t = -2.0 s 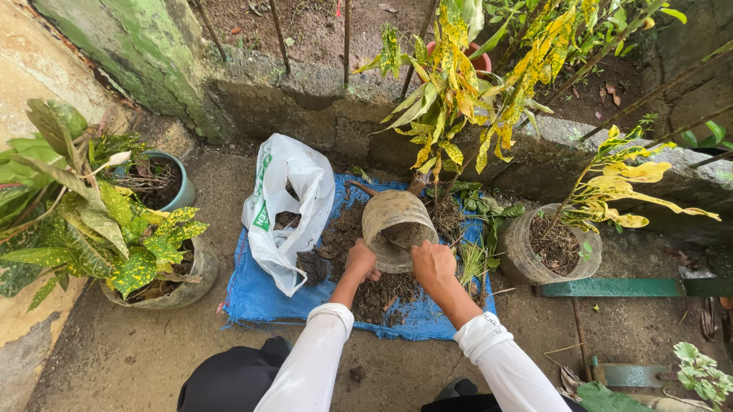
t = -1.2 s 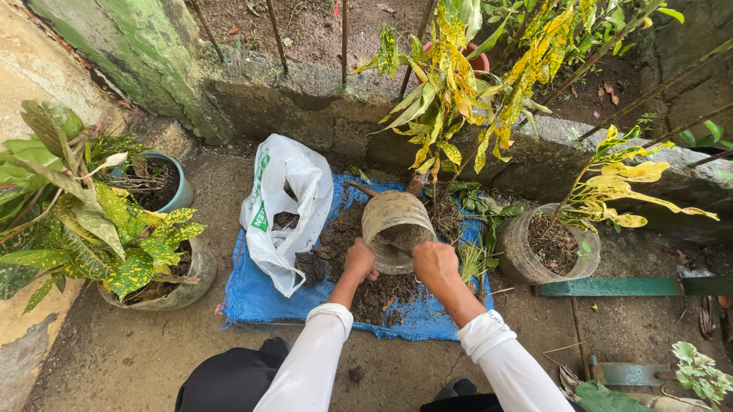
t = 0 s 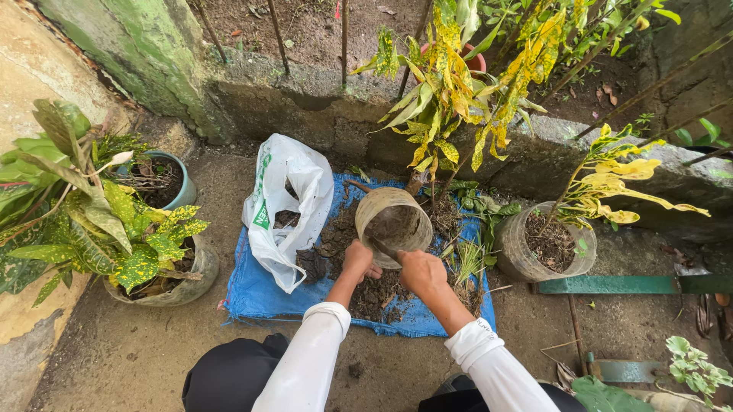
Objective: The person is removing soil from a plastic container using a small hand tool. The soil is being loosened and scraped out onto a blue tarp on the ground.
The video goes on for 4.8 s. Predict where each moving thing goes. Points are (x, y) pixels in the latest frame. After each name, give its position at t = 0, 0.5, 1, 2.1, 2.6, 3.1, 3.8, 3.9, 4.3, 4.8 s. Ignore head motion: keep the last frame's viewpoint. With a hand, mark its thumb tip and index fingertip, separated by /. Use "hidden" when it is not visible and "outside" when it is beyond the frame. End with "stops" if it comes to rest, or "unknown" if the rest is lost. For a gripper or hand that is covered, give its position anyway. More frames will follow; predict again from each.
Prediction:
small metal-bladed hand tool: (387, 251) (384, 249) (388, 249) (390, 253) (404, 253) (395, 255) (402, 254) stops
right hand: (413, 267)/(399, 256) (405, 263)/(393, 247) (410, 267)/(395, 249) (410, 266)/(403, 261) (423, 262)/(421, 261) (413, 265)/(410, 260) (418, 261)/(421, 258) (422, 260)/(423, 258) (421, 257)/(424, 256) (421, 261)/(422, 263)

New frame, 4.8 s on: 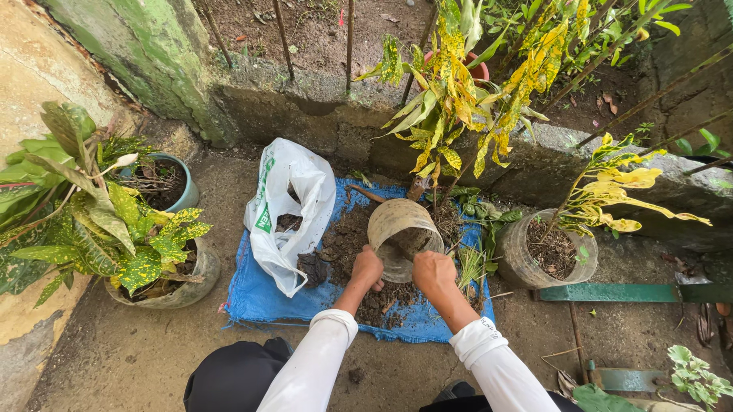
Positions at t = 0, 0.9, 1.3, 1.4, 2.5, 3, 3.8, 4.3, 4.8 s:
dirty translucent plastic container: (404, 238) (404, 238) (402, 229) (402, 229) (390, 231) (394, 232) (394, 232) (403, 232) (403, 231)
small metal-bladed hand tool: (405, 254) (395, 257) (400, 252) (398, 250) (390, 253) (396, 255) (395, 255) (400, 254) (401, 252)
left hand: (371, 258)/(370, 253) (372, 261)/(370, 253) (389, 256)/(383, 258) (390, 256)/(391, 265) (358, 254)/(361, 250) (363, 256)/(365, 252) (365, 259)/(365, 250) (371, 254)/(371, 250) (370, 254)/(370, 250)
right hand: (424, 267)/(425, 269) (416, 269)/(408, 265) (421, 269)/(413, 260) (421, 268)/(411, 257) (417, 264)/(404, 258) (417, 266)/(409, 258) (405, 264)/(405, 257) (417, 265)/(417, 264) (422, 265)/(418, 261)

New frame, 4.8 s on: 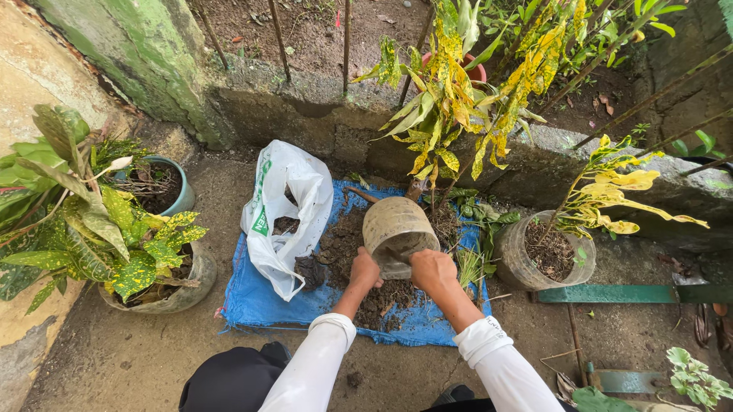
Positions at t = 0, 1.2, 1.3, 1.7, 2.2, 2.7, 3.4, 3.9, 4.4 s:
right hand: (421, 270)/(417, 266) (410, 269)/(403, 259) (416, 267)/(406, 256) (423, 267)/(405, 257) (430, 266)/(414, 257) (415, 265)/(406, 254) (426, 268)/(424, 267) (425, 270)/(423, 268) (429, 264)/(430, 267)

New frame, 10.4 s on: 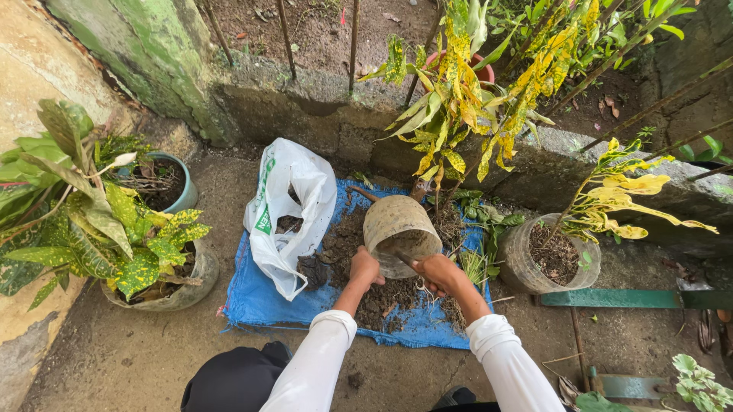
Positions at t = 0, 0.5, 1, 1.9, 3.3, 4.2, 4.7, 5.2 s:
small metal-bladed hand tool: (407, 260) (397, 256) (389, 251) (396, 255) stops
right hand: (414, 265)/(413, 266) (406, 266)/(404, 253) (408, 265)/(402, 257) (403, 263)/(402, 253) (420, 263)/(411, 254) (415, 265)/(412, 262) stops

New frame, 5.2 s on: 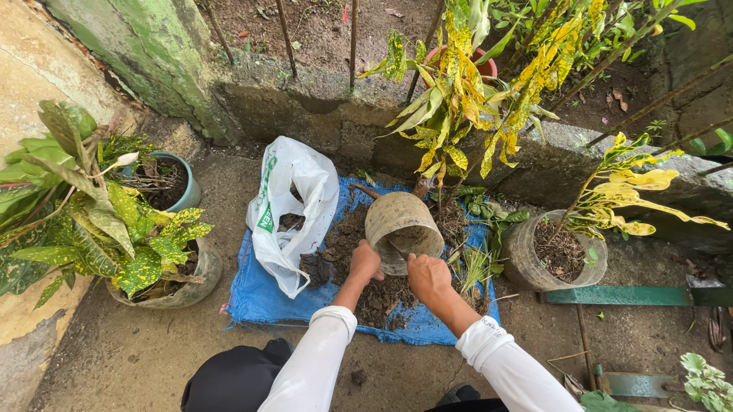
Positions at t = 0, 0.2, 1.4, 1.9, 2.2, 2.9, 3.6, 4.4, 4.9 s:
dirty translucent plastic container: (403, 232) (403, 232) (403, 231) (404, 232) (402, 229) (389, 224) (395, 230) stops
small metal-bladed hand tool: (401, 251) (401, 255) (402, 251) (404, 251) (407, 249) (384, 254) (388, 255) (395, 254) (398, 253)
left hand: (370, 254)/(369, 247) (370, 254)/(368, 249) (370, 252)/(369, 249) (370, 253)/(371, 249) (386, 252)/(380, 249) (365, 249)/(363, 244) (367, 254)/(365, 251) stops
right hand: (416, 266)/(416, 262) (413, 266)/(416, 264) (416, 267)/(415, 260) (420, 267)/(416, 260) (418, 266)/(414, 259) (408, 266)/(401, 261) (415, 271)/(404, 262) (418, 263)/(410, 258) (420, 262)/(410, 257)

